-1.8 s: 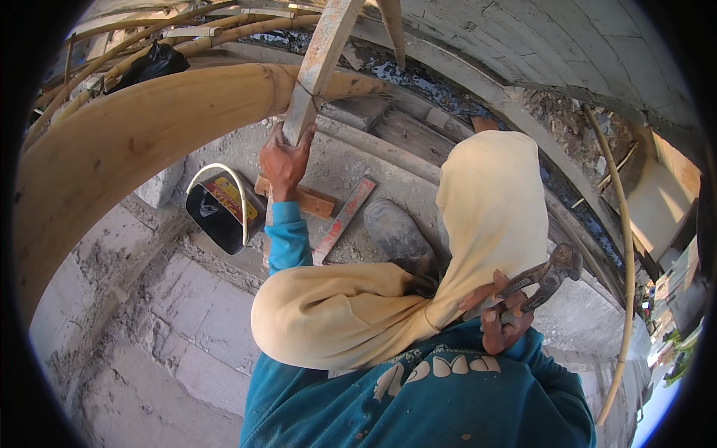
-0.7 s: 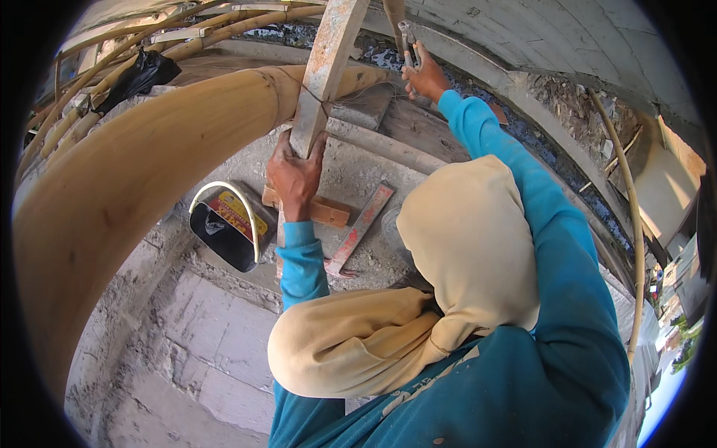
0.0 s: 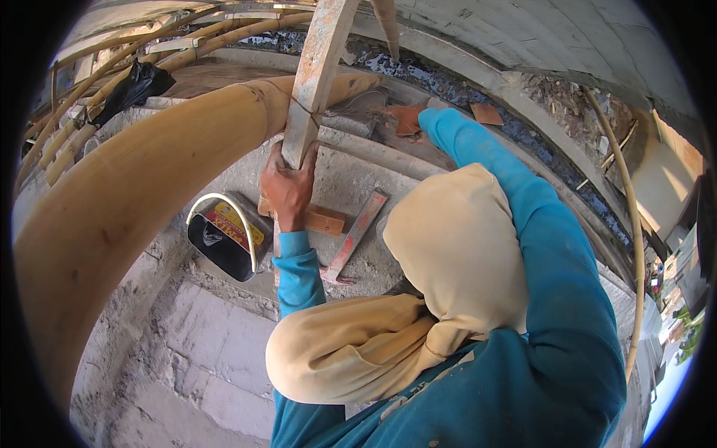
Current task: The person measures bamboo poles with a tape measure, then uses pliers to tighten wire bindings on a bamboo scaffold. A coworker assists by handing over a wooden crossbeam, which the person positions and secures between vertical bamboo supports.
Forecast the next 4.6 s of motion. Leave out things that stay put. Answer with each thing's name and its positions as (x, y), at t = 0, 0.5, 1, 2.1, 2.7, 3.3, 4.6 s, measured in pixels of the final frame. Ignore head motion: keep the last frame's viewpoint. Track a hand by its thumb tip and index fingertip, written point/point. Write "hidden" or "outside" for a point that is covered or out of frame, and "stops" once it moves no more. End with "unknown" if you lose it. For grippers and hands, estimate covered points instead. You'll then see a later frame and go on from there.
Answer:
grey-handled pincer pliers with orange bands: (478, 101) (521, 133) (560, 300) (537, 296) hidden hidden (669, 169)
left hand: (316, 143)/(289, 141) (302, 141)/(270, 139) (297, 137)/(262, 132) (300, 122)/(266, 116) (300, 132)/(269, 125) (314, 136)/(282, 129) (319, 127)/(292, 115)
right hand: (401, 126)/(379, 102) (514, 159)/(530, 135) (545, 295)/(553, 302) (531, 286)/(524, 284) (686, 297)/(691, 272) (681, 264)/(670, 222) (652, 216)/(639, 166)

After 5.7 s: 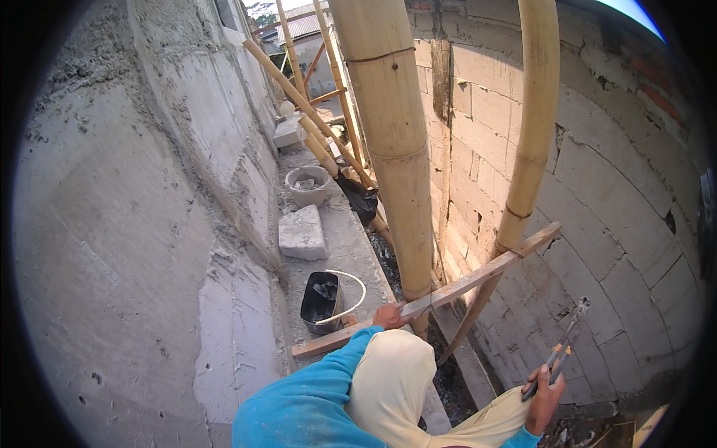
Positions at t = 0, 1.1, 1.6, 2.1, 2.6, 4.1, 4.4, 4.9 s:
right hand: (548, 364)/(545, 366) (552, 368)/(558, 354) stops

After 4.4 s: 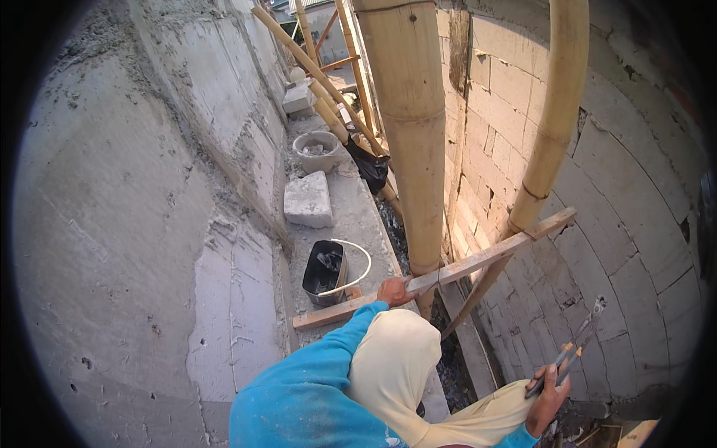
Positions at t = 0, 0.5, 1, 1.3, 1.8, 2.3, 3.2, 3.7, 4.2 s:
right hand: (556, 362)/(563, 348) (557, 362)/(563, 347) (556, 363)/(563, 348) (556, 363)/(563, 348) (557, 362)/(558, 352) (556, 362)/(562, 348) (556, 362)/(554, 359) stops

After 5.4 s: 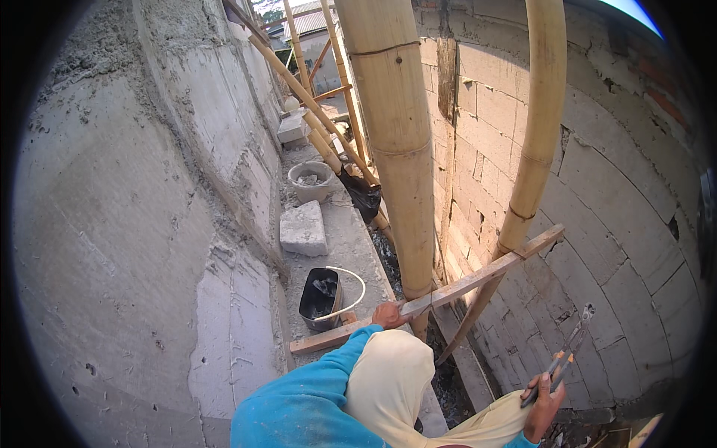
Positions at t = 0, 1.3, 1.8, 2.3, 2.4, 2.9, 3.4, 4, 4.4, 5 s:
grey-handled pincer pliers with orange bands: (565, 356) (564, 356) (561, 356) (525, 340) (494, 339) (393, 363) (344, 363) stops
left hand: (412, 318)/(407, 304) (413, 319)/(404, 306) (414, 318)/(408, 304) (417, 316)/(410, 303) (409, 310)/(403, 300) (318, 351)/(320, 353) (318, 369)/(319, 368) (326, 352)/(328, 355) (313, 401)/(317, 404) unknown
right hand: (550, 371)/(548, 367) (550, 372)/(550, 366) (552, 371)/(559, 357) (522, 372)/(532, 359) (503, 371)/(513, 349) (442, 384)/(431, 366) (375, 374)/(359, 359) (387, 387)/(388, 382) (404, 381)/(407, 375) (561, 395)/(557, 393)

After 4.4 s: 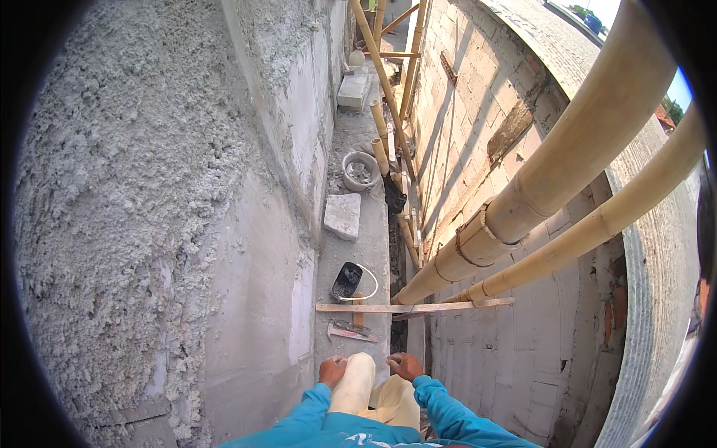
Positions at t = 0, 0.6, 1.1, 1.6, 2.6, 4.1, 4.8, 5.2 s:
left hand: (345, 361)/(343, 360) (503, 185)/(437, 114) unknown
right hand: (387, 362)/(388, 358) (444, 397)/(444, 395) (418, 413)/(415, 413) (441, 415)/(437, 414) (432, 421)/(427, 421) (429, 404)/(426, 403) (427, 403)/(422, 402) (424, 394)/(420, 393)

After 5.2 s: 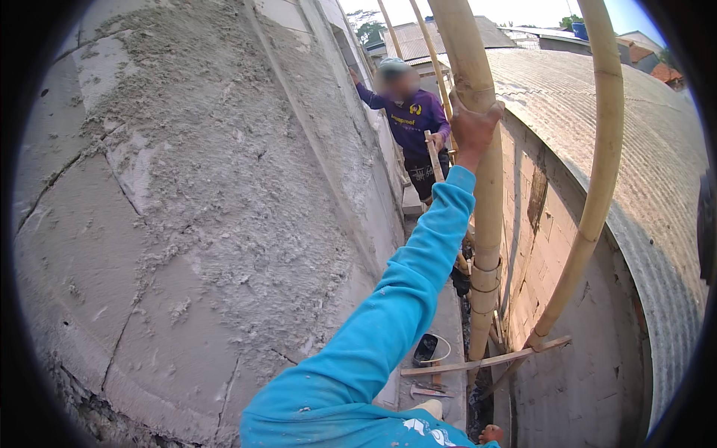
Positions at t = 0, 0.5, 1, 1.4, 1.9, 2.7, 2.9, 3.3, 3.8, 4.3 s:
dark brown wooden beam with nails: (436, 162) (436, 162) (436, 162) (436, 162) (436, 162) (436, 162) (436, 162) (436, 162) (463, 245) (436, 8)
left hand: (500, 103)/(464, 88) (499, 104)/(457, 83) (418, 85)/(397, 62) (222, 59)/(205, 53) (199, 64)/(196, 63) (199, 63)/(193, 60) (203, 63)/(194, 67) (204, 59)/(195, 69) (202, 64)/(202, 72) (196, 7)/(178, 11)
right hand: (489, 425)/(486, 426) (486, 415)/(486, 416) (481, 390)/(482, 391) (471, 373)/(473, 373) (464, 362)/(465, 363) (469, 381)/(470, 382) (471, 393)/(473, 393) (447, 339)/(476, 313) (520, 252)/(522, 234) outside

